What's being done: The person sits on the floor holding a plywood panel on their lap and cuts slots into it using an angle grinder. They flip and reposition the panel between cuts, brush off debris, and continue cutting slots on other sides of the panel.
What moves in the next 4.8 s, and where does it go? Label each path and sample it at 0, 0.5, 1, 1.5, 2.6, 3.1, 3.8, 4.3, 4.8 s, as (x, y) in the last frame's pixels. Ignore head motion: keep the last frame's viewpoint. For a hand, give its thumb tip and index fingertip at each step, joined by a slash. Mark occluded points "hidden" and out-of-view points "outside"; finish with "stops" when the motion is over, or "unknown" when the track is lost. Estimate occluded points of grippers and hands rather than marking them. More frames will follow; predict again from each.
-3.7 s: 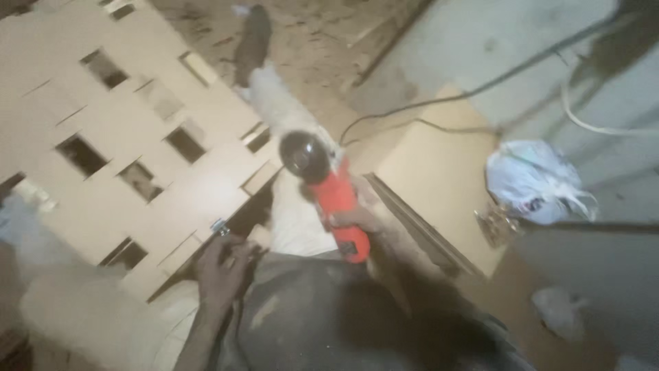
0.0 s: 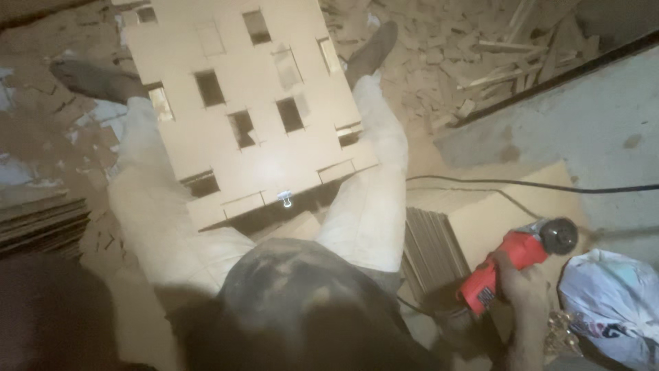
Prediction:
red angle grinder: (515, 258) (518, 261) (531, 252) stops
plywood panel with rectangular cutouts: (252, 98) (252, 98) (252, 98) (254, 122) (259, 135) (266, 137) (247, 99) (249, 83) (254, 83)
small rectangular plywood offcut: (243, 205) (243, 205) (243, 205) (243, 205) (233, 207) (194, 200) hidden hidden hidden
small rectangular plywood offcut: (336, 171) (336, 171) (336, 171) (319, 170) hidden hidden hidden hidden hidden
right hand: (495, 254)/(501, 267) (497, 255)/(510, 267) (424, 222)/(433, 214) (337, 171)/(333, 172) (304, 172)/(296, 179) (306, 176)/(303, 175) (308, 172)/(303, 168) (305, 184)/(300, 180) (306, 181)/(302, 182)

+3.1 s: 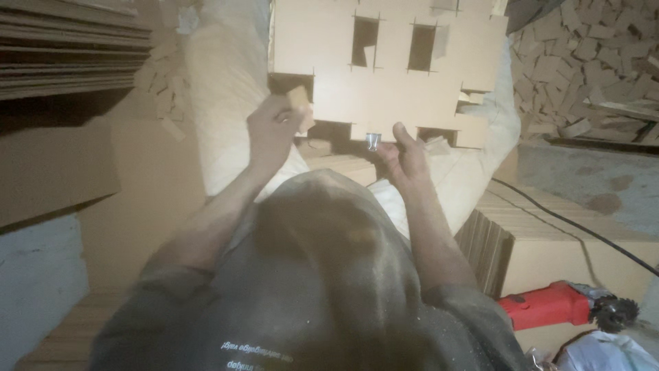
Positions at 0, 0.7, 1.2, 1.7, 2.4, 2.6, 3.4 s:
plywood panel with rectangular cutouts: (386, 62) (408, 11) outside outside outside outside outside
metal binder clip: (373, 140) (387, 132) (372, 145) (379, 141) (380, 142) (379, 142) (479, 30)
left hand: (304, 116)/(301, 117) (410, 100)/(385, 49) outside outside (422, 60)/(437, 12) (403, 67)/(397, 20) (440, 39)/outside
right hand: (399, 124)/(392, 120) (411, 125)/(404, 116) (393, 132)/(387, 124) (398, 131)/(391, 129) (401, 139)/(400, 132) (389, 149)/(388, 143) (467, 39)/(488, 6)

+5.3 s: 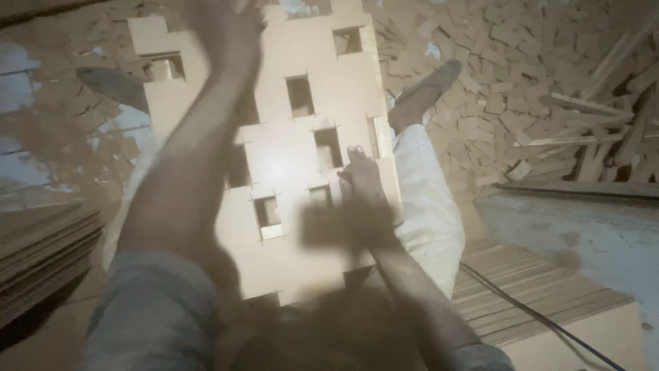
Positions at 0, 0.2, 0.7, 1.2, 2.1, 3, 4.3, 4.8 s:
plywood panel with rectangular cutouts: (283, 149) (279, 159) (275, 176) (277, 192) (237, 215) (366, 131) (511, 118) (482, 104)
left hand: outside (172, 93)/(127, 84) (175, 220)/(164, 222) (191, 286)/(210, 257) (14, 368)/(30, 344) (250, 177)/(261, 170) unknown
right hand: (345, 181)/(343, 173) (344, 182)/(351, 153) (377, 234)/(383, 218) (370, 325)/(366, 330) (339, 335)/(322, 309) (439, 238)/(432, 213) (527, 150)/(536, 164) (497, 163)/(496, 169)

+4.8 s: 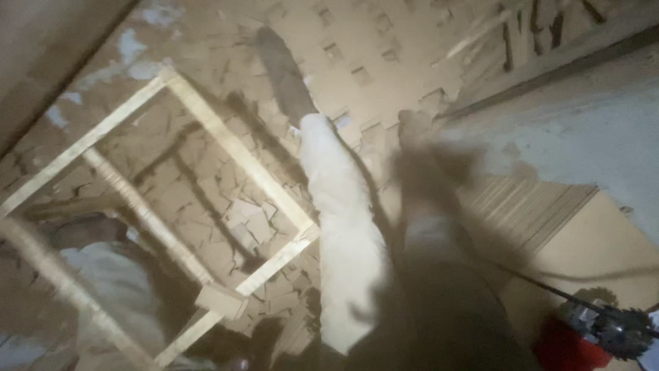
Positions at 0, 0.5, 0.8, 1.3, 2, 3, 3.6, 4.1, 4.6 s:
left hand: (249, 345)/(251, 345) outside outside outside outside outside outside unknown
right hand: (394, 107)/(400, 111) (341, 175)/(341, 167) (285, 274)/(284, 267) (278, 315)/(273, 304) (291, 296)/(290, 288) (282, 314)/(283, 304) (283, 310)/(284, 303) (225, 315)/(214, 259) (244, 170)/(270, 173)

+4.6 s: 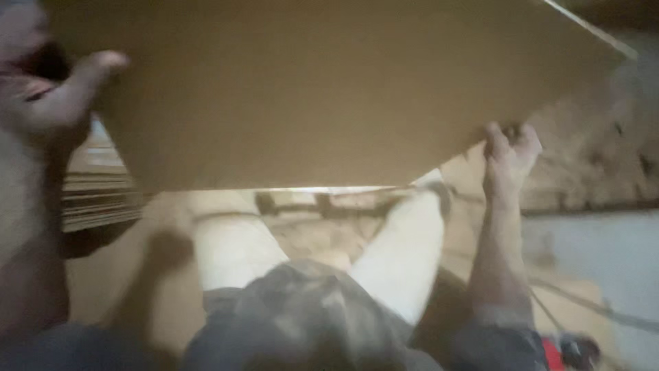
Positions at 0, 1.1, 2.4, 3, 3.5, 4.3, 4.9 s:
plywood panels with edge slits: (319, 88) (339, 120) (340, 101) (341, 99) (328, 131) stops
left hand: (139, 55)/(118, 62) (206, 111)/(201, 110) (222, 127)/(198, 103) (235, 109)/(217, 80) (259, 115)/(244, 103) (237, 207)/(220, 198) (243, 212)/(221, 194)
right hand: (490, 124)/(495, 132) (447, 154)/(462, 143) (449, 158)/(477, 143) (443, 152)/(454, 141) (412, 156)/(427, 148) (422, 219)/(424, 205) (433, 225)/(448, 204)

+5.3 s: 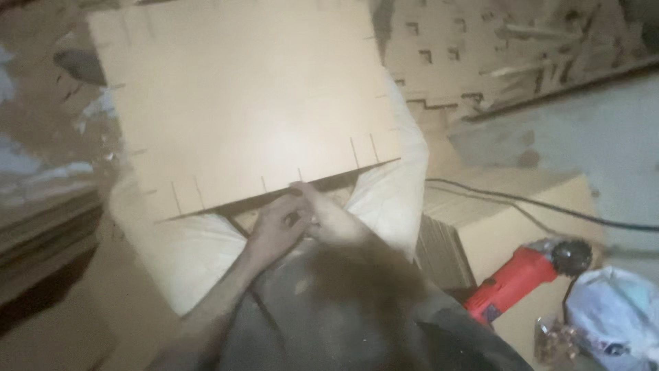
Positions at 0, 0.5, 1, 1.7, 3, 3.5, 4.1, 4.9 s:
plywood panels with edge slits: (247, 98) (259, 96) (257, 93) (249, 93) (217, 101) (229, 95) (235, 95) (237, 99)
metal binder clip: hidden hidden (397, 74) (384, 75) (361, 78) stops
metal binder clip: hidden hidden hidden hidden (192, 142) (76, 111) (95, 102) (68, 114)
left hand: (307, 216)/(306, 203) (305, 192)/(298, 189) (303, 197)/(282, 136) (292, 193)/(279, 136) (173, 149)/(184, 148) (57, 91)/(64, 93) (73, 77)/(76, 86) (246, 229)/(233, 213)
right hand: (299, 200)/(289, 190) (310, 200)/(304, 197) (397, 81)/(394, 71) (388, 66)/(381, 69) (235, 175)/(244, 136) (257, 180)/(256, 150) (258, 180)/(255, 151) (259, 182)/(257, 156)

